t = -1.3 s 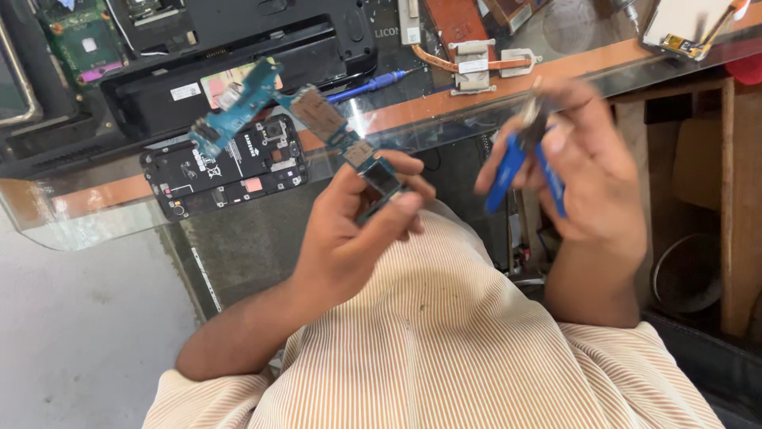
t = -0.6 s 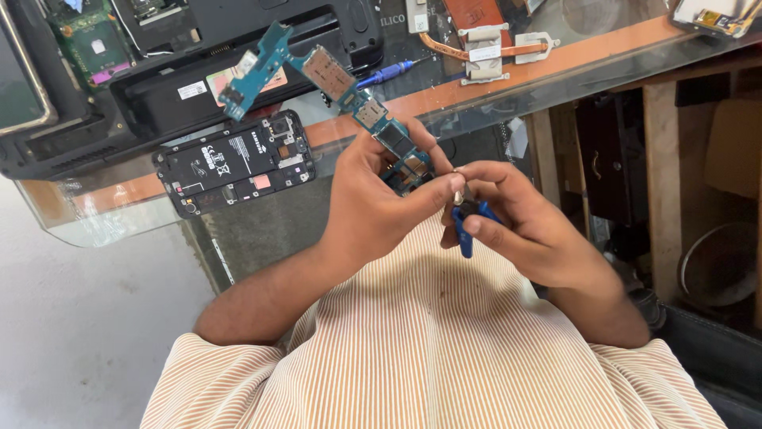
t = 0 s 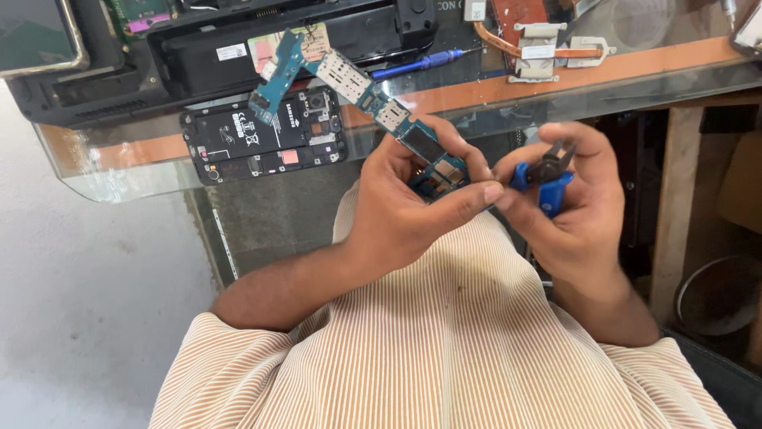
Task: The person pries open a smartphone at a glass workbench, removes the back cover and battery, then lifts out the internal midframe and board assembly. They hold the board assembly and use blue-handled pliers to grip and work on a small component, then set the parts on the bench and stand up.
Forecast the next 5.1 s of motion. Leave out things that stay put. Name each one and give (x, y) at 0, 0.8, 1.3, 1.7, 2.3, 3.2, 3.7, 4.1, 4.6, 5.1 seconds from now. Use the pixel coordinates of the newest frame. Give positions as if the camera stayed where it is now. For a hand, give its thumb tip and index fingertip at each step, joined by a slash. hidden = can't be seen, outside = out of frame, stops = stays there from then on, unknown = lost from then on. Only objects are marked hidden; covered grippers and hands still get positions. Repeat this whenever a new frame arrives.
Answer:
blue phone circuit board: (354, 87) (359, 156) (396, 97) outside outside hidden hidden hidden hidden hidden
blue-handled pliers: (545, 176) (628, 205) (602, 213) (560, 194) (550, 187) (483, 175) (480, 256) (437, 198) (406, 102) (398, 92)
left hand: (484, 195)/(458, 148) (468, 269)/(488, 125) (494, 193)/(523, 153) outside outside outside (353, 4)/outside (192, 292)/(194, 258) (331, 247)/(334, 239) (380, 211)/(369, 208)
right hand: (511, 190)/(556, 135) (540, 226)/(636, 136) (530, 226)/(615, 133) (529, 201)/(575, 139) (534, 198)/(554, 148) (479, 199)/(463, 178) (470, 264)/(458, 245) (388, 203)/(418, 167) (373, 120)/(382, 101) (410, 216)/(424, 187)

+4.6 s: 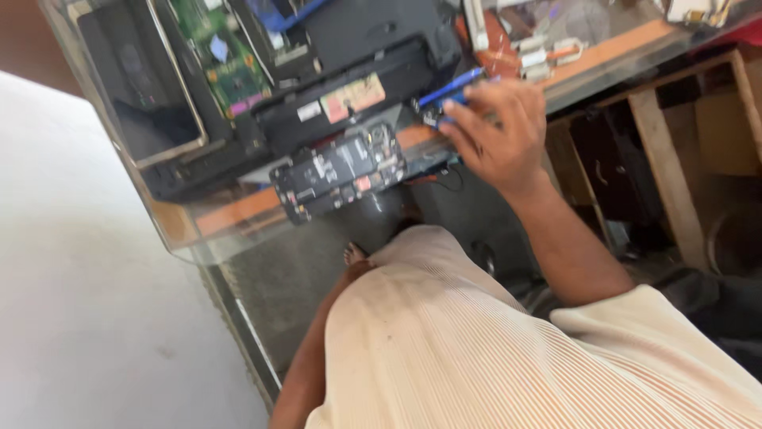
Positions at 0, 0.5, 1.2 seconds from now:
left hand: (391, 280)/(389, 273) (429, 232)/(416, 234) (232, 128)/(161, 61)
right hand: (439, 129)/(449, 108) (462, 224)/(466, 197) (374, 364)/(391, 344)

